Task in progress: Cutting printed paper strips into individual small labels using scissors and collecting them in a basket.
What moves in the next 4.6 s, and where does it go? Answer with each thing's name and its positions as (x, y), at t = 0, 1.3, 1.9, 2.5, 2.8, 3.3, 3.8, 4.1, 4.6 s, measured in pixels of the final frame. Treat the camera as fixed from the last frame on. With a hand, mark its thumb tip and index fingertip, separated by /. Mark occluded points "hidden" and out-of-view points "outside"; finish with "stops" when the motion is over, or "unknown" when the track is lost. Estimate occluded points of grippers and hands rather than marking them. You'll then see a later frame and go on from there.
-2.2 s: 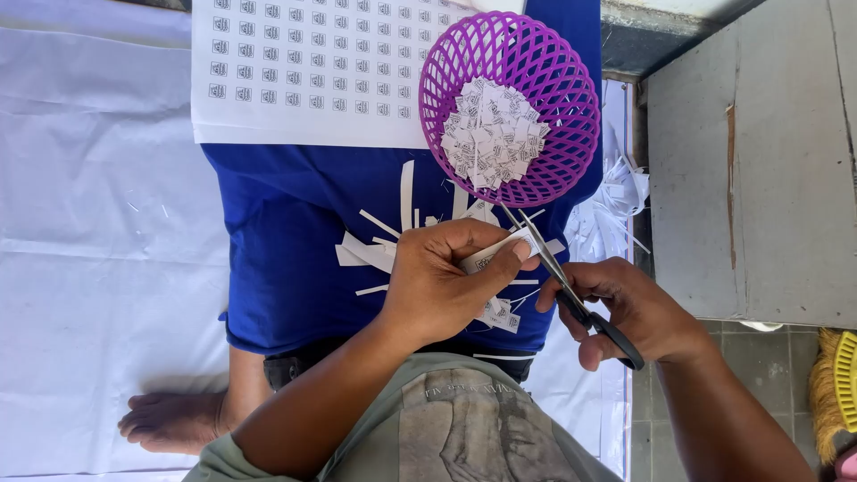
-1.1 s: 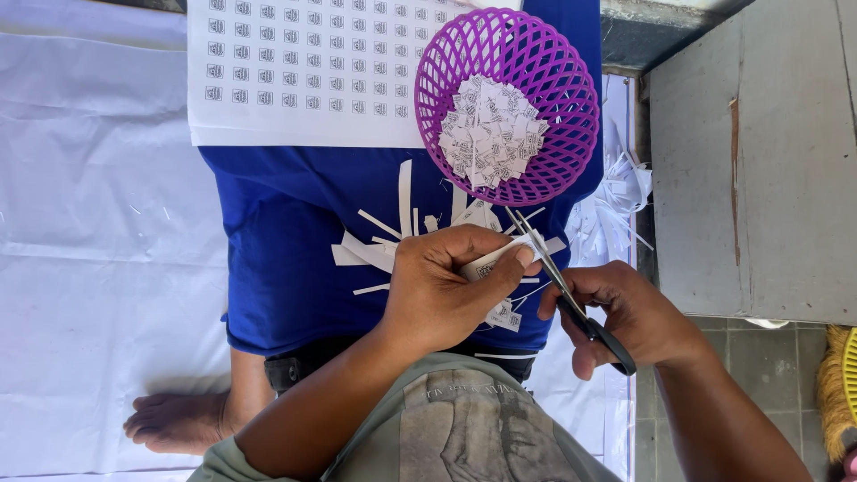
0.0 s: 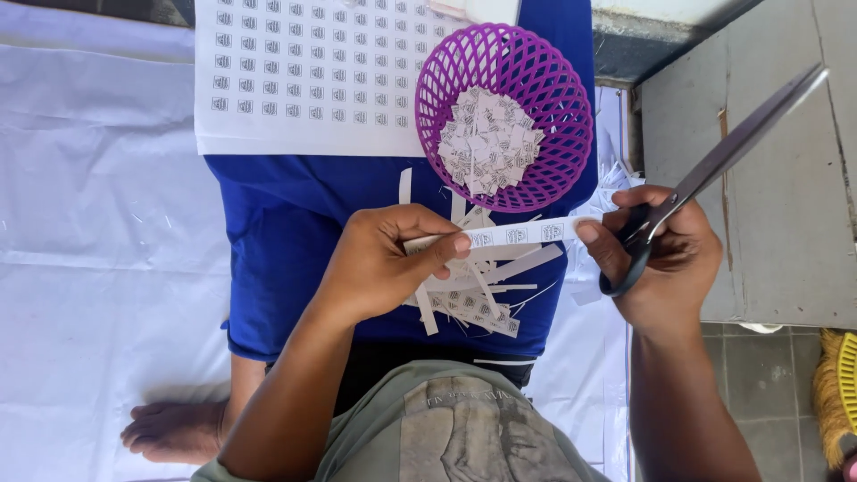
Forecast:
black-handled scissors: (676, 201) (530, 276) (543, 280) (547, 282) (548, 283) (545, 280) (553, 287) (551, 287) (546, 287)
printed paper label strip: (498, 236) (481, 107) (510, 113) (516, 116) (517, 116) (509, 122) (529, 153) (528, 152) (512, 163)
left hand: (462, 245)/(459, 247) (492, 186)/(489, 167) (505, 206)/(501, 184) (517, 217)/(504, 195) (519, 223)/(506, 194) (517, 219)/(496, 177) (529, 240)/(513, 207) (531, 240)/(512, 209) (516, 221)/(512, 213)
right hand: (582, 230)/(624, 201) (502, 344)/(498, 288) (520, 356)/(511, 304) (527, 358)/(518, 304) (528, 357)/(519, 304) (521, 355)/(520, 303) (527, 361)/(521, 301) (525, 358)/(521, 303) (518, 356)/(519, 306)

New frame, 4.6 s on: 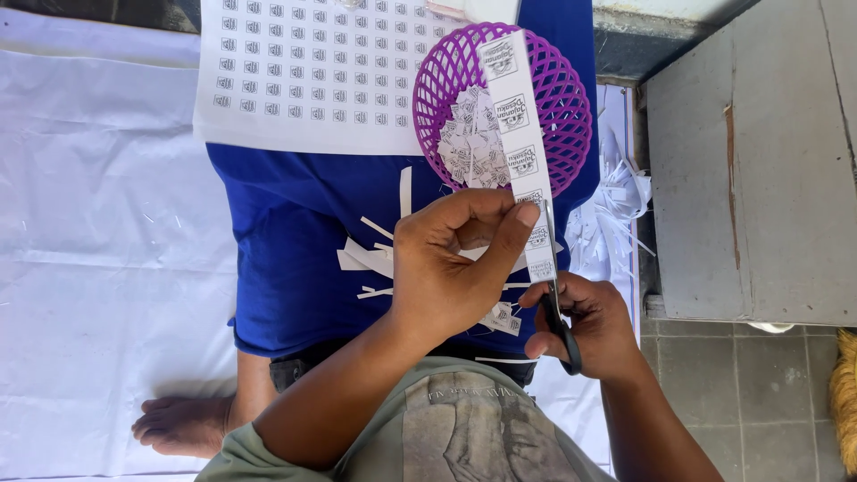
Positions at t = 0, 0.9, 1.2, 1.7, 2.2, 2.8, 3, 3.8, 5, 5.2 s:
black-handled scissors: (554, 288) (563, 295) (559, 298) (564, 287) (566, 288) (564, 288) (569, 288) (570, 284) (540, 280) (532, 275)
printed paper label strip: (524, 163) (545, 204) (537, 209) (548, 246) (550, 257) (547, 257) (554, 275) (556, 295) (519, 299) (508, 293)
left hand: (527, 220)/(524, 213) (545, 250)/(536, 253) (532, 236)/(518, 222) (538, 240)/(529, 238) (542, 247)/(536, 251) (534, 227)/(524, 227) (540, 238)/(533, 242) (542, 250)/(538, 256) (506, 257)/(501, 261) (496, 256)/(490, 260)
right hand: (526, 356)/(528, 307) (532, 352)/(532, 305) (534, 361)/(529, 309) (528, 361)/(530, 305) (530, 360)/(531, 305) (529, 364)/(531, 308) (528, 345)/(531, 302) (527, 351)/(533, 304) (504, 340)/(514, 298) (495, 333)/(503, 295)

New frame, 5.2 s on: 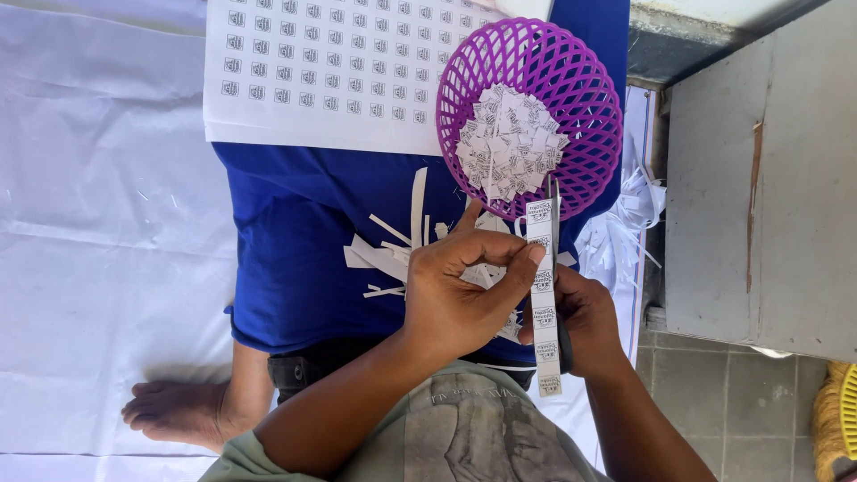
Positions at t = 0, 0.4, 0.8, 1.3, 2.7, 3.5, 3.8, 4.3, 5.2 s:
black-handled scissors: (557, 278) (536, 273) (514, 289) (546, 290) (557, 293) (558, 291) (553, 286) (553, 285) (566, 293)
printed paper label strip: (544, 299) (517, 288) (483, 247) (478, 205) (496, 241) (504, 243) (504, 214) (483, 203) (501, 207)
left hand: (533, 259)/(528, 263) (508, 252)/(502, 253) (468, 219)/(469, 220) (467, 214)/(486, 210) (526, 237)/(524, 230) (537, 239)/(534, 234) (488, 230)/(518, 206) (489, 201)/(496, 191) (517, 210)/(509, 193)
right hand: (515, 334)/(524, 296) (498, 318)/(503, 284) (486, 324)/(499, 310) (520, 334)/(528, 292) (550, 365)/(533, 314) (541, 356)/(532, 311) (529, 343)/(526, 300) (538, 351)/(535, 302) (549, 359)/(545, 310)

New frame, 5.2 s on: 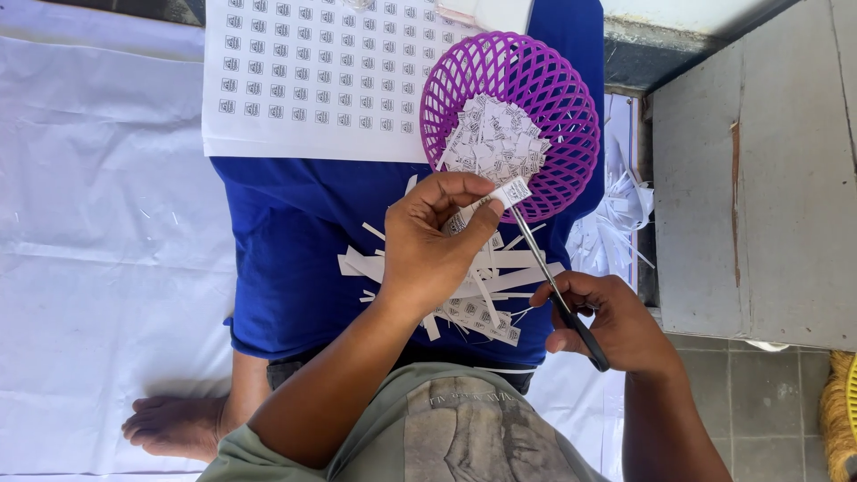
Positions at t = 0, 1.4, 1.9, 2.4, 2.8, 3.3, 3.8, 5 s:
printed paper label strip: (485, 205) (490, 209) (513, 205) (518, 203) (507, 207) (490, 219) (480, 224) (498, 212)
left hand: (501, 207)/(492, 191) (504, 206)/(511, 187) (501, 205)/(477, 165) (504, 205)/(484, 155) (506, 209)/(503, 196) (483, 225)/(488, 213) (473, 227)/(479, 216) (502, 210)/(507, 200)
right hand: (542, 353)/(537, 307) (543, 327)/(540, 294) (539, 339)/(540, 298) (539, 333)/(540, 292) (543, 333)/(543, 295) (542, 335)/(540, 297) (533, 337)/(533, 303) (542, 337)/(540, 297)

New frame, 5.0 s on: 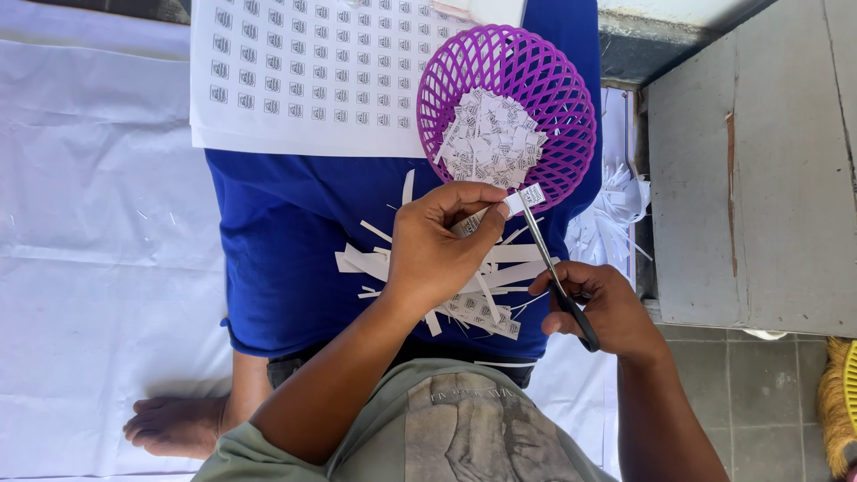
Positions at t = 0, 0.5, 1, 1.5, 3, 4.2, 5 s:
black-handled scissors: (553, 274) (551, 259) (546, 264) (546, 265) (518, 301) (557, 291) (552, 286)
printed paper label strip: (498, 209) (488, 192) (498, 194) (501, 193) (470, 207) (501, 218) (506, 208)
left hand: (501, 207)/(507, 197) (490, 192)/(499, 181) (494, 198)/(503, 181) (500, 199)/(506, 179) (473, 218)/(470, 200) (515, 223)/(515, 205) (515, 214)/(515, 195)
right hand: (542, 334)/(540, 294) (532, 303)/(537, 278) (533, 319)/(533, 282) (530, 320)/(531, 286) (512, 354)/(512, 306) (563, 345)/(538, 298) (553, 340)/(538, 293)

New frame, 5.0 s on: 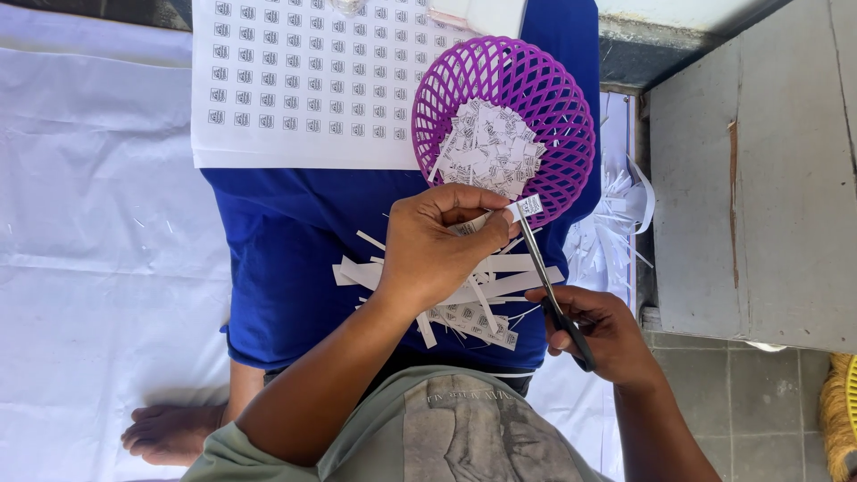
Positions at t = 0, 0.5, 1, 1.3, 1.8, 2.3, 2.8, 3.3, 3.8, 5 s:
black-handled scissors: (549, 292) (539, 281) (547, 275) (541, 265) (533, 281) (536, 282) (536, 281) (534, 284) (535, 280) (538, 279)
printed paper label strip: (502, 216) (484, 206) (489, 199) (478, 192) (480, 202) (483, 210) (475, 212) (476, 208) (485, 209) (492, 207)
left hand: (511, 222)/(510, 203) (488, 211)/(493, 191) (476, 200)/(462, 187) (471, 189)/(452, 177) (469, 200)/(452, 180) (472, 209)/(453, 187) (473, 207)/(450, 185) (481, 205)/(449, 183) (488, 207)/(452, 185) (489, 211)/(455, 182)
right hand: (550, 346)/(536, 299) (538, 331)/(528, 290) (544, 319)/(536, 285) (538, 305)/(531, 277) (532, 332)/(518, 291) (536, 335)/(523, 294) (535, 334)/(526, 296) (532, 339)/(518, 297) (533, 338)/(524, 297) (535, 335)/(526, 291)

